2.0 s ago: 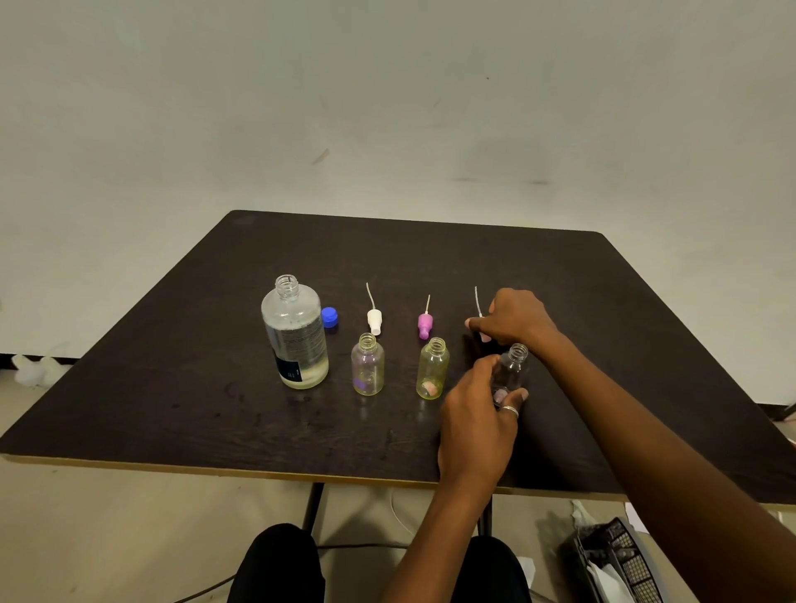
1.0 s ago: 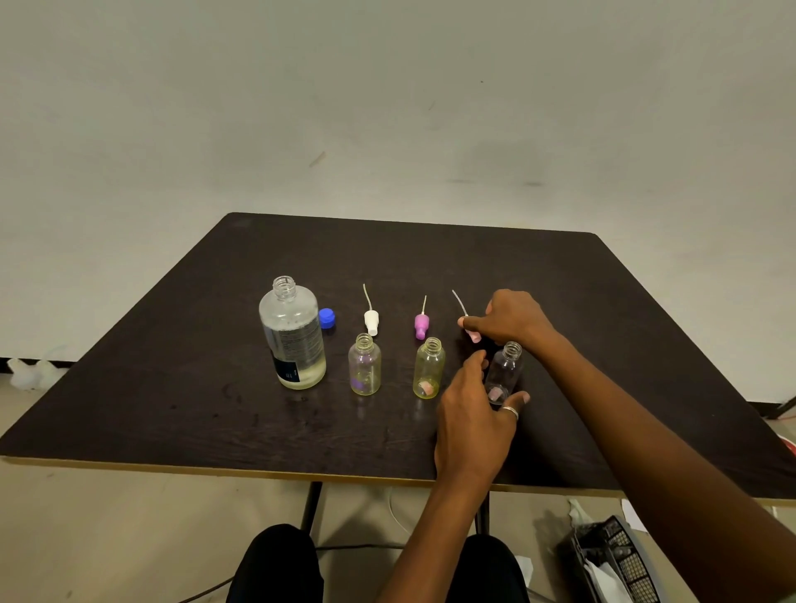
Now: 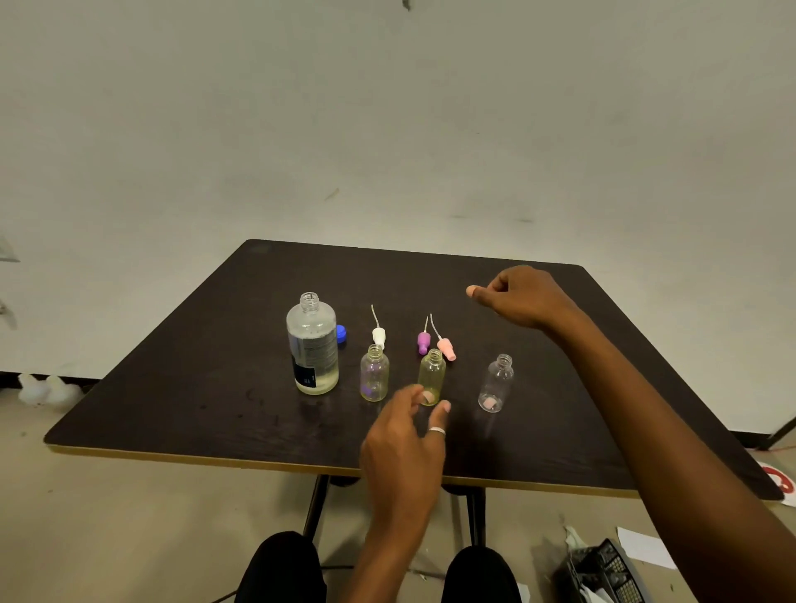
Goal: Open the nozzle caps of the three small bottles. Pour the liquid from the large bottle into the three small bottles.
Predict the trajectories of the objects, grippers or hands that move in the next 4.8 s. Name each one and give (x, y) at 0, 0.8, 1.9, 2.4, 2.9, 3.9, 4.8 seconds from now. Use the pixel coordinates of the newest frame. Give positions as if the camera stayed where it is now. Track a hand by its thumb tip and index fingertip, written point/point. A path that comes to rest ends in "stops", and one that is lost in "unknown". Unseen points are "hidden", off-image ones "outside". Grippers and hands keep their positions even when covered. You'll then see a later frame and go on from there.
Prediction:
large clear bottle with blue label: (313, 347) (313, 347) (332, 280) (454, 305) (490, 385) (498, 418) (481, 426)
small bottle with purple mark: (374, 374) (374, 374) (374, 374) (370, 373) (390, 377) (404, 424) (407, 439)
left hand: (441, 404)/(413, 380) (401, 386)/(355, 358) (398, 389)/(352, 360) (386, 383)/(364, 353) (416, 405)/(390, 344) (426, 459)/(400, 384) (429, 473)/(404, 399)
right hand: (468, 285)/(501, 309) (369, 307)/(379, 309) (301, 282)/(339, 243) (423, 309)/(452, 249) (454, 399)/(477, 317) (465, 464)/(493, 370) (457, 473)/(480, 374)

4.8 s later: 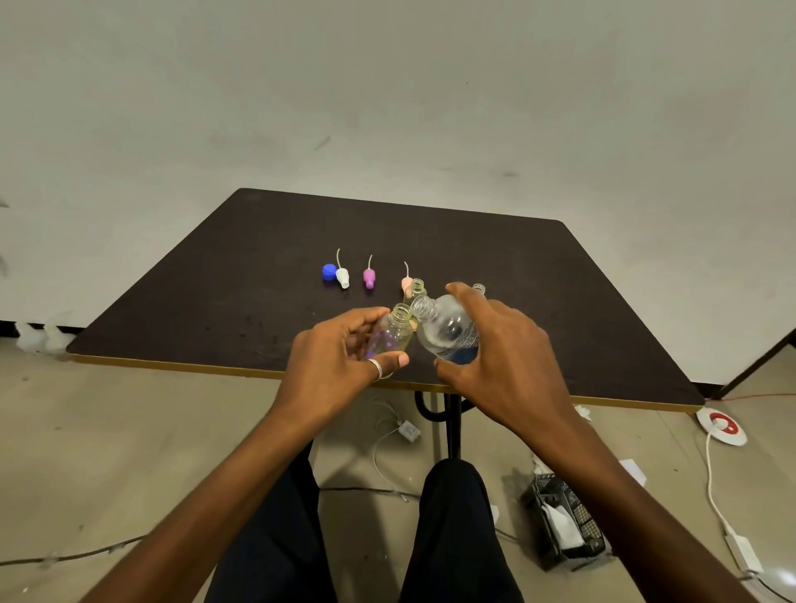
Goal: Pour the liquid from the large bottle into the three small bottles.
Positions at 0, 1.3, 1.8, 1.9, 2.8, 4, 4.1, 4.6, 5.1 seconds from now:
large clear bottle with blue label: (453, 329) (454, 325) (457, 326) (457, 325) (464, 322) (472, 324) stops
right hand: (431, 362)/(452, 283) (433, 366)/(453, 286) (441, 366)/(456, 286) (442, 366)/(456, 286) (447, 365)/(463, 280) (456, 368)/(463, 285) stops

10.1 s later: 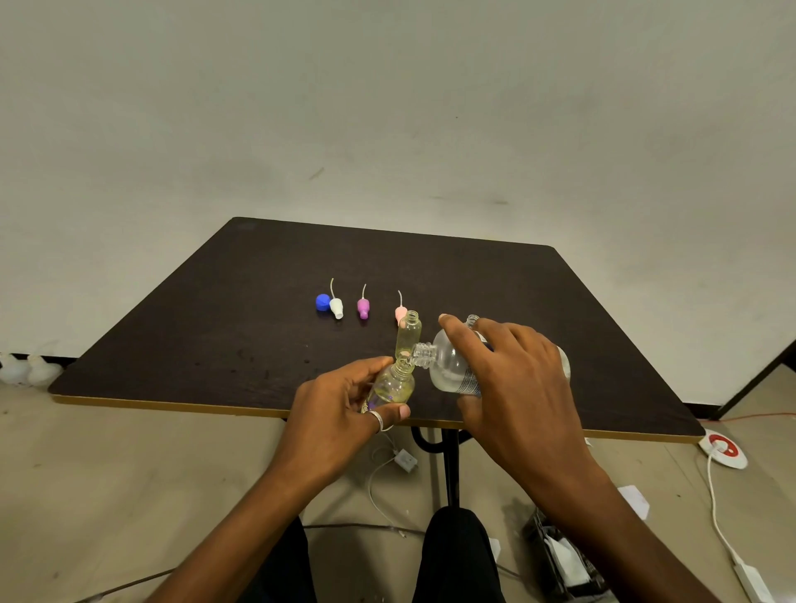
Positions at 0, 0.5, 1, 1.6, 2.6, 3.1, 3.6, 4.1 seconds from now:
large clear bottle with blue label: (475, 363) (476, 363) (475, 362) (475, 362) (475, 363) (476, 363) (474, 364) (456, 366)
left hand: (406, 409)/(390, 352) (407, 408)/(391, 352) (406, 410)/(394, 355) (409, 414)/(402, 362) stops

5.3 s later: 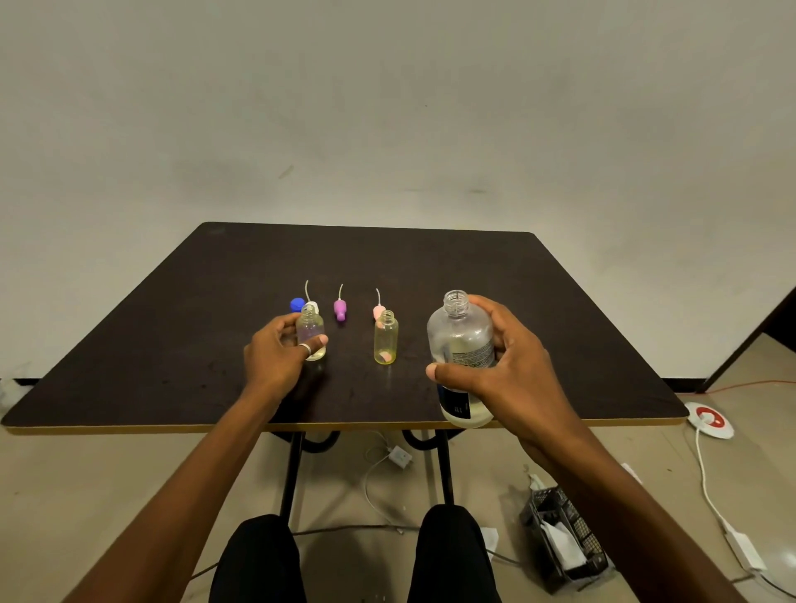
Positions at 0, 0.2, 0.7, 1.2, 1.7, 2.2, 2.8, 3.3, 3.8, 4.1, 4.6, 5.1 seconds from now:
large clear bottle with blue label: (463, 361) (463, 361) (466, 362) (467, 361) (450, 350) (442, 353) (434, 358) (437, 359) (442, 358) (445, 356) (451, 355) (453, 354)
small yellow-tinted bottle: (386, 338) (386, 338) (386, 338) (387, 334) (376, 361) (365, 376) (361, 381) (365, 384) stops
left hand: (325, 339)/(301, 314) (326, 342)/(298, 314) (395, 346)/(356, 310) (400, 348)/(380, 328) (391, 387)/(378, 337) (383, 407)/(371, 349) (383, 414)/(372, 351) (385, 418)/(377, 361) stops
right hand: (431, 370)/(461, 300) (433, 368)/(463, 301) (435, 367)/(466, 303) (435, 367)/(468, 302) (417, 383)/(447, 302) (413, 390)/(436, 299) (422, 402)/(433, 308) (425, 399)/(430, 308) (431, 398)/(431, 309) (434, 395)/(429, 309) stops

